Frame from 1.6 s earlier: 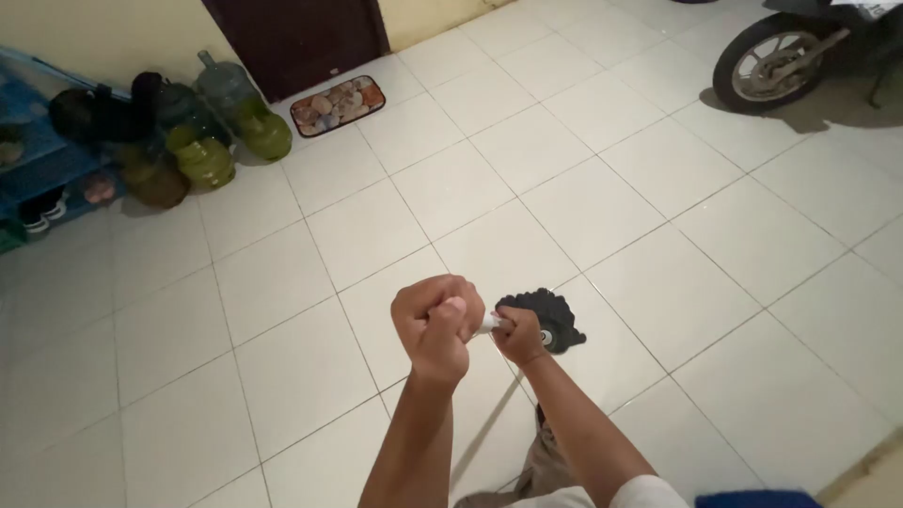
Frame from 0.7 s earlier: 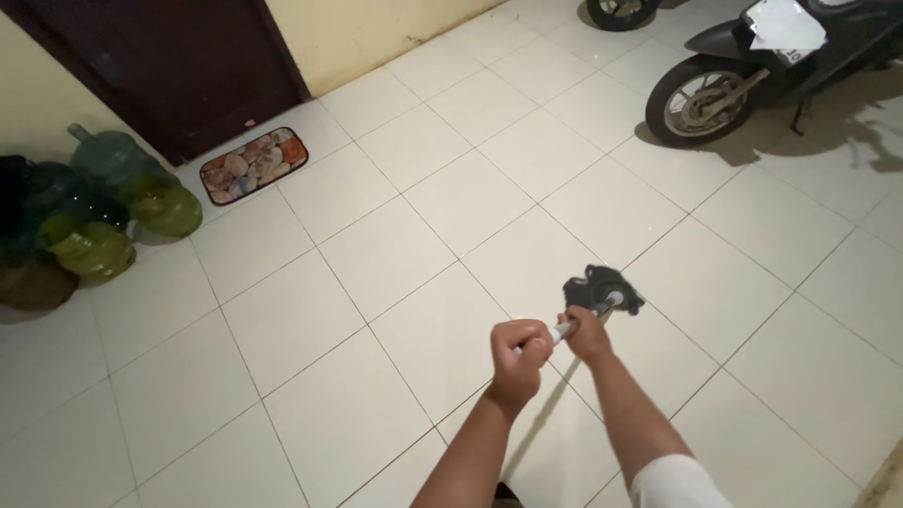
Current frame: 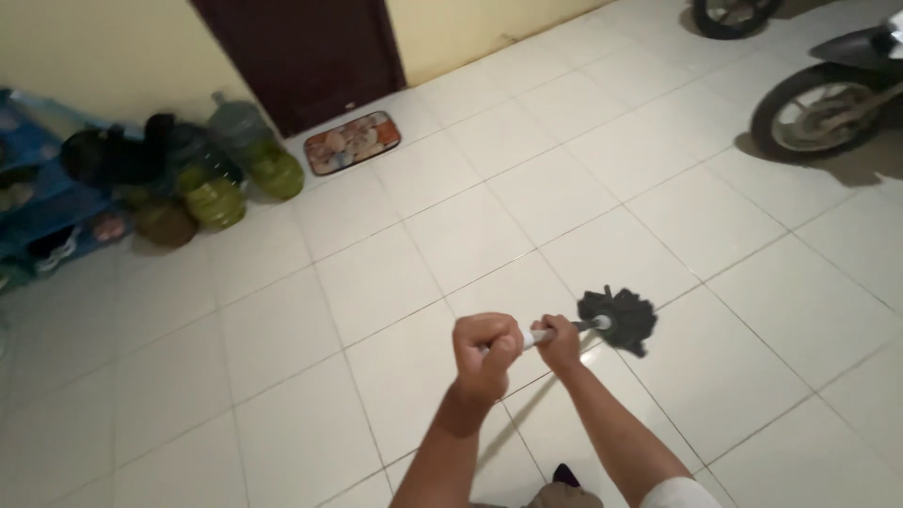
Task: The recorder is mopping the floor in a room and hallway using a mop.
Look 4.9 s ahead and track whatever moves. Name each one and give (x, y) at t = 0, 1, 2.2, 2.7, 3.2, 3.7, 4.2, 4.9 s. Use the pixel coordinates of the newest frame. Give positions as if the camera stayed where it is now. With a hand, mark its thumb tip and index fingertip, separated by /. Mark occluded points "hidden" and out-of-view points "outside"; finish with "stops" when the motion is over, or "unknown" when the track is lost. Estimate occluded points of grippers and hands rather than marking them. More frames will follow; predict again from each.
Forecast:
mop with dark string head and metal handle: (576, 327) (505, 203) (391, 437) (361, 364) (369, 246) (326, 322) outside (145, 401)
left hand: (508, 339)/(502, 357) (452, 204)/(450, 218) (275, 504)/outside (242, 407)/(246, 428) (315, 263)/(319, 281) (268, 382)/(265, 405) outside (18, 451)/(27, 459)
right hand: (533, 321)/(541, 325) (484, 230)/(490, 235) (377, 416)/(375, 419) (367, 364)/(363, 368) (373, 274)/(367, 265) (335, 347)/(333, 349) outside (172, 405)/(171, 405)

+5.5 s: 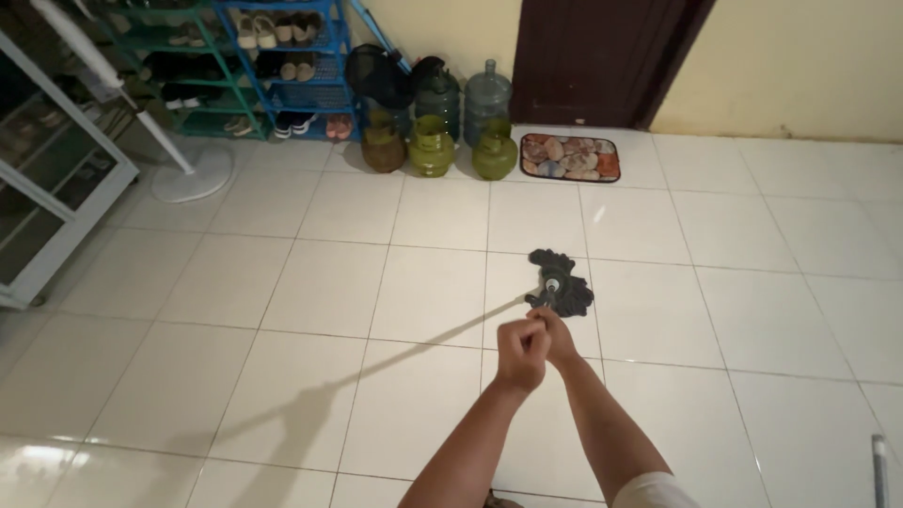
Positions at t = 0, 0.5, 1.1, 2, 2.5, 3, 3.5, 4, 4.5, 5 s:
mop with dark string head and metal handle: (547, 302) (533, 422) outside outside outside outside outside outside outside outside
left hand: (542, 331)/(534, 352) (501, 431)/(489, 465) outside outside outside outside outside outside outside unknown
right hand: (531, 324)/(527, 315) (508, 406)/(501, 398) outside outside outside outside outside outside outside outside

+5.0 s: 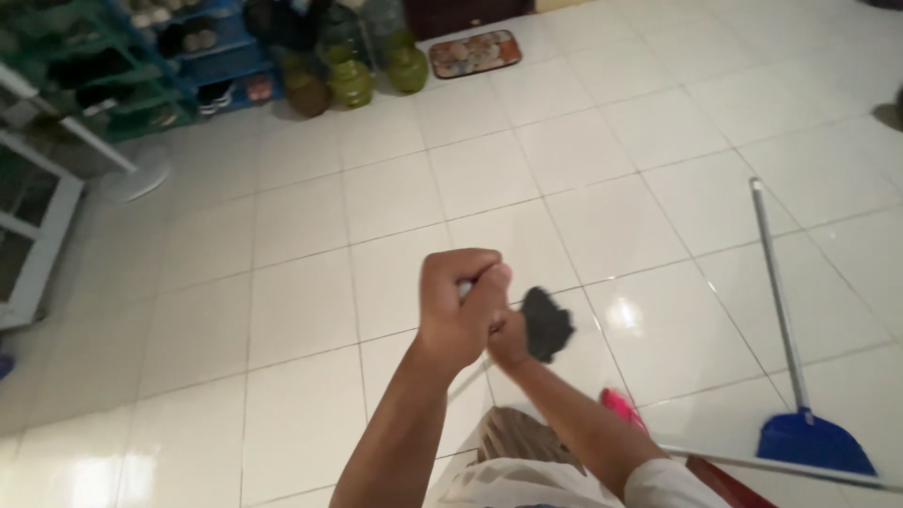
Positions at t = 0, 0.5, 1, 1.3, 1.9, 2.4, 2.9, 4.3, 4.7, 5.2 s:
mop with dark string head and metal handle: (525, 323) (414, 368) (576, 340) (704, 325) (706, 350) (445, 452) (289, 497) (262, 296) (169, 402) (64, 428)
left hand: (500, 269)/(484, 303) (285, 323)/(303, 358) (456, 279)/(470, 309) (637, 266)/(646, 295) (654, 317)/(646, 340) outside outside (217, 348)/(219, 359) (27, 457)/(17, 483) outside
right hand: (478, 317)/(485, 327) (380, 363)/(391, 366) (528, 333)/(534, 337) (653, 319)/(664, 324) (647, 334)/(649, 337) (392, 421)/(396, 418) (291, 481)/(292, 473) (276, 336)/(274, 325) (180, 402)/(187, 397) (82, 435)/(118, 430)

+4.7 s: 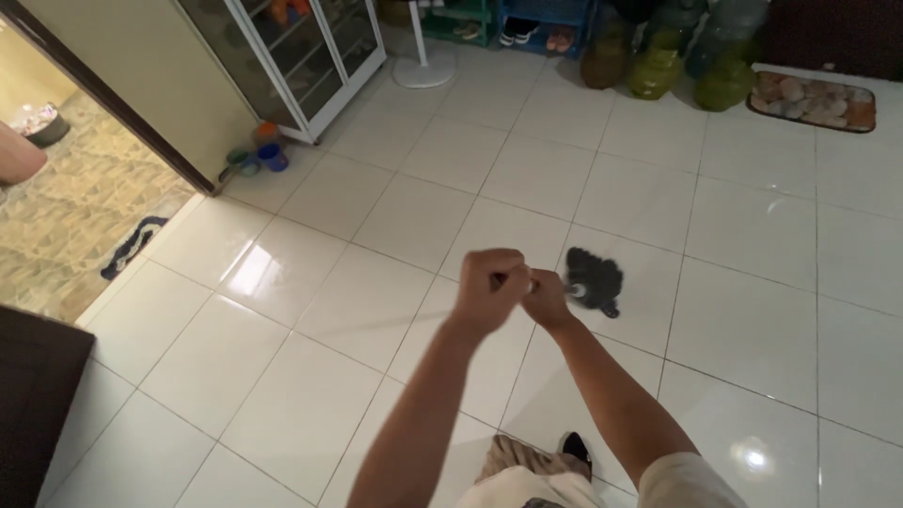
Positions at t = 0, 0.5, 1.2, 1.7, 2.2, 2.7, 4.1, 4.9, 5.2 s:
mop with dark string head and metal handle: (562, 288) (527, 264) (558, 152) (538, 167) (424, 193) (436, 148) (317, 190) (316, 113) (343, 102)
left hand: (518, 272)/(503, 287) (480, 226)/(476, 257) (528, 140)/(528, 152) (523, 153)/(517, 167) (384, 167)/(370, 185) (391, 110)/(390, 126) (220, 122)/(220, 148) (231, 81)/(240, 98) (281, 86)/(286, 99)
right hand: (514, 285)/(518, 284) (476, 269)/(491, 281) (521, 180)/(523, 179) (523, 201)/(524, 195) (413, 209)/(411, 213) (431, 186)/(444, 191) (319, 218)/(330, 225) (322, 149)/(322, 150) (346, 143)/(356, 144)

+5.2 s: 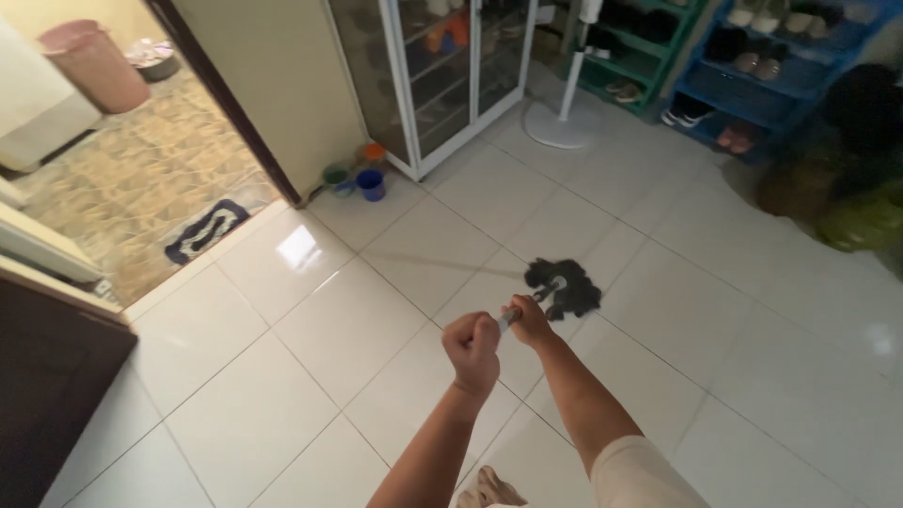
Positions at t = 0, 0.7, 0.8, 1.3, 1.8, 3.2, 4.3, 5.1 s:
mop with dark string head and metal handle: (536, 299) (463, 399) (439, 426) (392, 487) (487, 313) (327, 429) (440, 213) (125, 376)
left hand: (483, 318)/(484, 341) (403, 436)/(390, 465) (364, 468)/(351, 500) outside (424, 294)/(424, 317) (224, 507)/outside (362, 206)/(359, 225) outside
right hand: (501, 309)/(514, 314) (451, 377)/(451, 382) (431, 400)/(435, 399) (397, 465)/(388, 473) (470, 310)/(480, 318) (358, 421)/(362, 431) (413, 227)/(426, 240) (170, 365)/(185, 365)

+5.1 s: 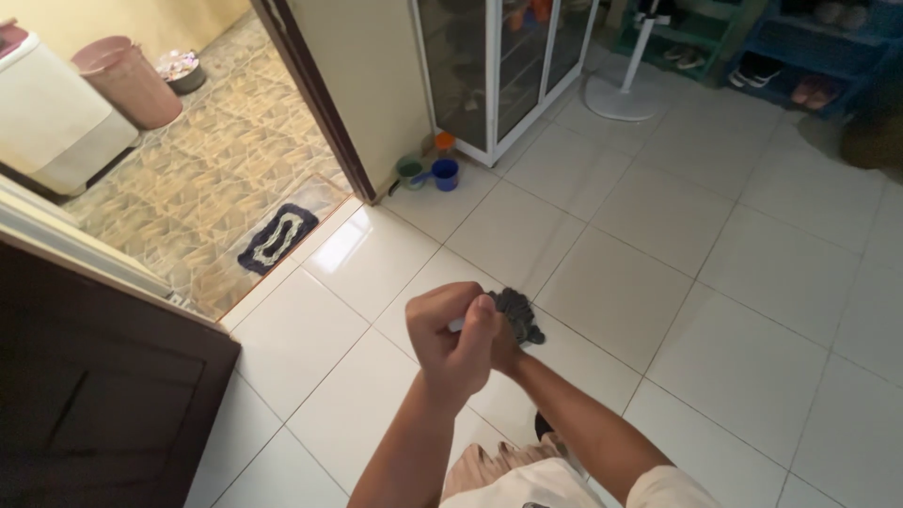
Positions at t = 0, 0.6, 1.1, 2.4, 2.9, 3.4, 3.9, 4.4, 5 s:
mop with dark string head and metal handle: (505, 319) (482, 206) (503, 138) (383, 231) (454, 145) (475, 143) (475, 221) (514, 279) (615, 204)
left hand: (485, 295)/(469, 330) (458, 189)/(449, 206) (503, 161)/(491, 168) (285, 184)/(303, 214) (444, 148)/(441, 167) (467, 125)/(466, 144) (448, 185)/(442, 214) (463, 226)/(469, 251) (624, 216)/(615, 227)
right hand: (460, 323)/(462, 324) (464, 233)/(479, 239) (502, 183)/(499, 180) (370, 252)/(386, 255) (451, 177)/(456, 186) (470, 174)/(470, 180) (459, 235)/(457, 232) (490, 283)/(495, 278) (586, 233)/(592, 238)

